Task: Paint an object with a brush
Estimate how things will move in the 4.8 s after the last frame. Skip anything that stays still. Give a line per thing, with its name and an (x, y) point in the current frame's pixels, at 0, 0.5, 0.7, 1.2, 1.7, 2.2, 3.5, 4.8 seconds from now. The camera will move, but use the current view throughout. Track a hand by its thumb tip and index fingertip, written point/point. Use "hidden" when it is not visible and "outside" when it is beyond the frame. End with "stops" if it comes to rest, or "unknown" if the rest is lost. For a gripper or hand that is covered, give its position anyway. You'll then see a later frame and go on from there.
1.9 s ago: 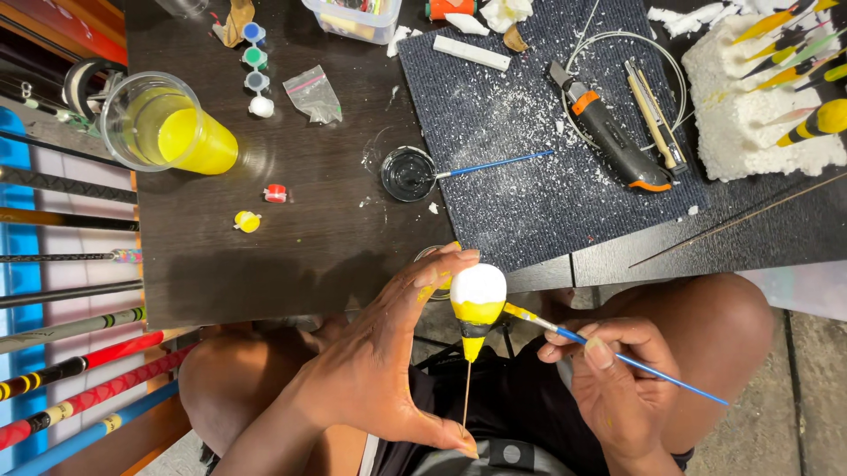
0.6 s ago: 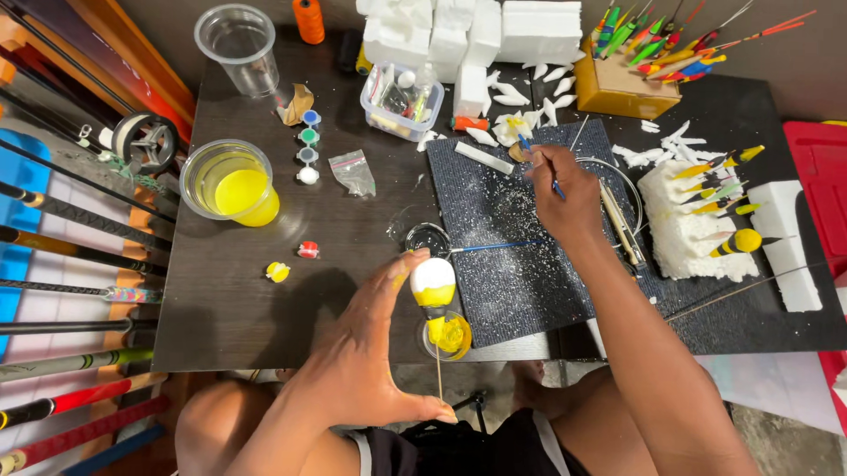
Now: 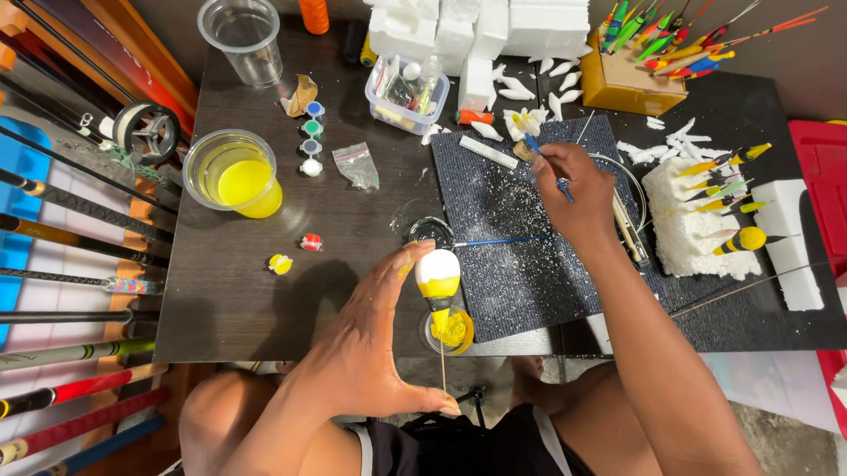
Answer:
white, yellow and black foam fishing float on a stick: (438, 286) (436, 285) (438, 285) (439, 284) (436, 281) (431, 276) (488, 341) (497, 354)
blue paintbrush with yellow-stained bristles: (551, 168) (555, 164) (547, 166) (542, 169) (563, 174) (580, 210) (601, 390) (592, 379)
left hand: (454, 409)/(418, 253) (451, 404)/(412, 252) (452, 406)/(411, 252) (452, 403)/(422, 249) (454, 400)/(410, 248) (457, 391)/(401, 247) (486, 475)/(481, 306) outside/(488, 312)
right hand: (537, 165)/(542, 153) (545, 166)/(545, 157) (537, 166)/(537, 155) (533, 168)/(527, 157) (558, 166)/(551, 158) (574, 211)/(570, 205) (614, 396)/(599, 385) (610, 386)/(591, 376)

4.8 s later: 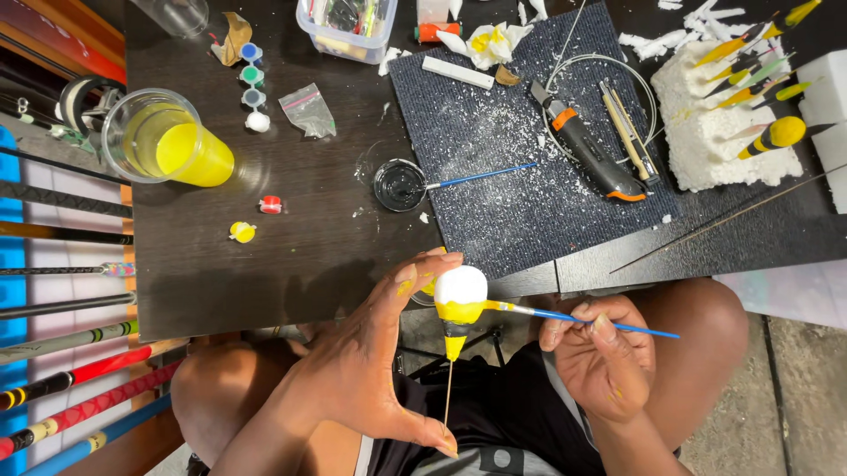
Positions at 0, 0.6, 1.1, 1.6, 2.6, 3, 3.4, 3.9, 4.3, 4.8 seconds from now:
white, yellow and black foam fishing float on a stick: (459, 308) (496, 334) (505, 340) (499, 334) (482, 341) stops
blue paintbrush with yellow-stained bristles: (582, 320) (584, 295) (566, 276) (573, 270) (612, 370) (604, 361) (597, 360) (586, 356) stops
left hand: (455, 451)/(446, 263) (487, 453)/(490, 304) (499, 447)/(508, 317) (497, 451)/(490, 308) (476, 469)/(469, 295) (477, 466)/(444, 311) (474, 468)/(446, 307) stops
right hand: (603, 326)/(581, 317) (547, 321)/(551, 309) (505, 313)/(540, 298) (529, 287)/(531, 288) (625, 374)/(598, 365) (613, 364)/(582, 358) (616, 361)/(583, 357) (610, 353)/(578, 352) (609, 352)/(583, 352) (610, 359)/(579, 358)

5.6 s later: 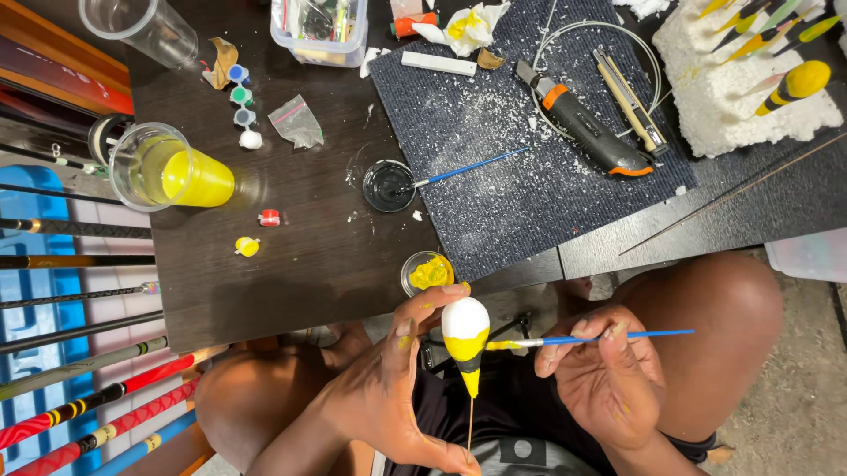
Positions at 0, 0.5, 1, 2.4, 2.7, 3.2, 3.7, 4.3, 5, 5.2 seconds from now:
white, yellow and black foam fishing float on a stick: (466, 342) (462, 346) (460, 350) (460, 348) (460, 349) (458, 352) (458, 354) (467, 355) (503, 359) (493, 350)
blue paintbrush with yellow-stained bristles: (590, 338) (591, 341) (591, 340) (583, 349) (586, 349) (580, 331) (579, 332) (595, 316) (572, 309) (564, 307)
left hand: (471, 473)/(429, 300) (476, 470)/(432, 310) (478, 471)/(406, 327) (477, 473)/(404, 337) (479, 472)/(400, 339) (477, 469)/(392, 317) (451, 409)/(421, 311) (478, 475)/(423, 308) (502, 474)/(462, 362) (509, 460)/(469, 359)
right hand: (613, 334)/(584, 336) (614, 337)/(582, 339) (615, 336)/(582, 339) (597, 346)/(564, 347) (603, 344)/(568, 345) (600, 326)/(568, 332) (601, 324)/(570, 331) (611, 318)/(581, 308) (521, 336)/(556, 329) (508, 335)/(550, 329)

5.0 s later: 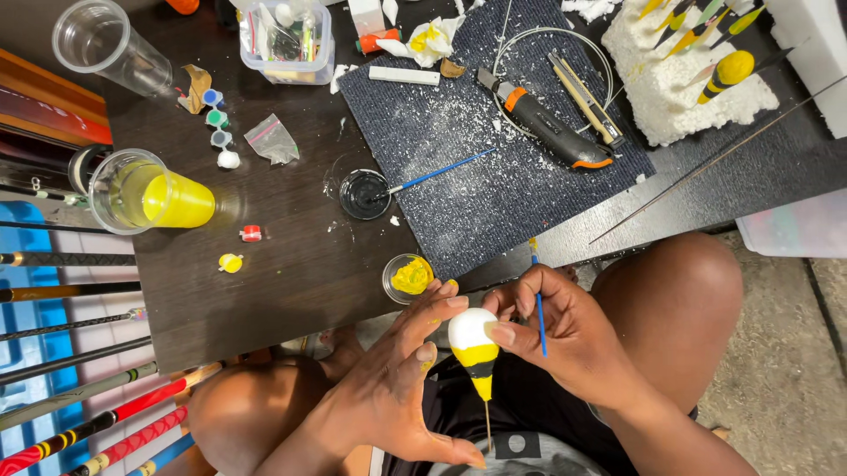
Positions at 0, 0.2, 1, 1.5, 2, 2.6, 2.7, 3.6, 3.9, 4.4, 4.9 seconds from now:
white, yellow and black foam fishing float on a stick: (475, 350) (466, 344) (455, 356) (442, 364) (443, 356) (441, 362) (442, 365) (414, 382) (396, 378) (388, 362) (407, 360)
blue paintbrush with yellow-stained bristles: (539, 299) (532, 298) (582, 289) (642, 345) (583, 364) (584, 359) (591, 360) (559, 354) (563, 382) (508, 411) (520, 405)
left hand: (482, 462)/(427, 352) (489, 448)/(434, 350) (468, 473)/(441, 312) outside/(421, 317) (462, 472)/(390, 347) (456, 474)/(417, 322) (456, 473)/(415, 326) (334, 357)/(400, 336) (377, 443)/(326, 321) (401, 370)/(324, 307) outside/(340, 307)
right hand: (493, 328)/(526, 320) (482, 329)/(521, 320) (588, 290)/(532, 272) (707, 347)/(639, 337) (581, 368)/(578, 361) (583, 365)/(573, 356) (595, 363)/(583, 355) (562, 355)/(547, 351) (574, 385)/(543, 372) (509, 435)/(496, 403) (527, 423)/(508, 394)

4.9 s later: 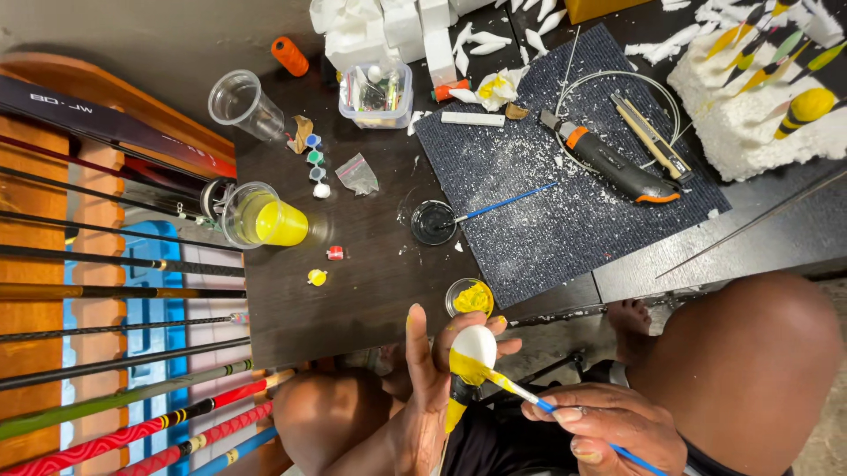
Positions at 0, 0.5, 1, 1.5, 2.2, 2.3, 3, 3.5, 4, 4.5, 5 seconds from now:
blue paintbrush with yellow-stained bristles: (577, 423) (588, 421) (577, 422) (576, 423) (588, 423) (589, 422) (596, 424) (593, 422) (595, 423) (602, 429) (614, 432)
left hand: (426, 464)/(413, 316) (422, 447)/(414, 311) (406, 467)/(411, 309) (409, 462)/(410, 309) outside/(420, 309) outside/(420, 307) outside/(420, 307) outside/(421, 305) outside/(422, 306) outside/(428, 324) outside/(429, 322)
right hand: (584, 441)/(565, 411) (601, 431)/(576, 408) (580, 432)/(562, 406) (581, 430)/(561, 406) (619, 443)/(596, 424) (614, 443)/(593, 420) (615, 442)/(596, 419) (599, 434)/(585, 409) (597, 434)/(582, 409) (615, 450)/(600, 427) (631, 450)/(611, 427)

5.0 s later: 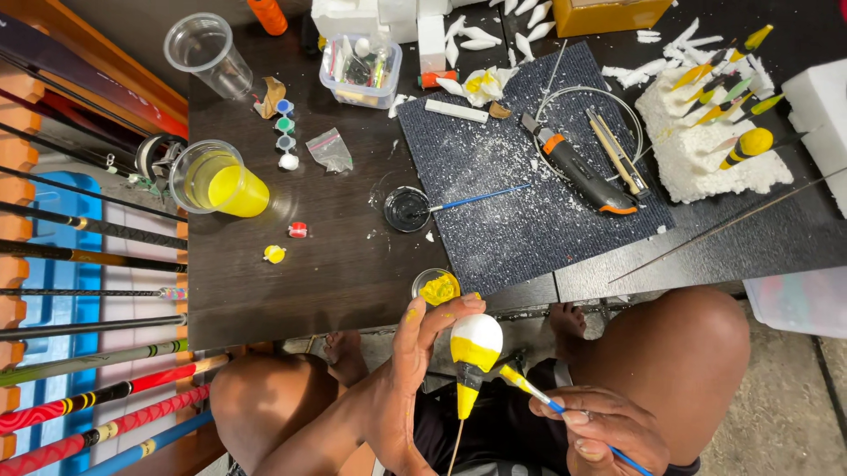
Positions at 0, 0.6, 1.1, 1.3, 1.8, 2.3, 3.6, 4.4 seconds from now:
white, yellow and black foam fishing float on a stick: (474, 354) (478, 356) (505, 357) (509, 361) (510, 378) (498, 363) (503, 362) (477, 359)
blue paintbrush with yellow-stained bristles: (576, 422) (586, 418) (580, 334) (573, 326) (548, 330) (570, 334) (547, 324) (524, 317)
left hand: (432, 472)/(420, 302) (445, 474)/(426, 303) (502, 445)/(502, 365) (497, 457)/(498, 366) outside/(480, 366) (494, 467)/(475, 368) (493, 468)/(474, 384) outside/(424, 380)
right hand: (590, 438)/(573, 417) (596, 433)/(581, 409) (531, 353)/(540, 328) (533, 352)/(543, 329) (539, 354)/(535, 338) (547, 355)/(535, 320) (536, 349)/(539, 336) (516, 345)/(515, 331)

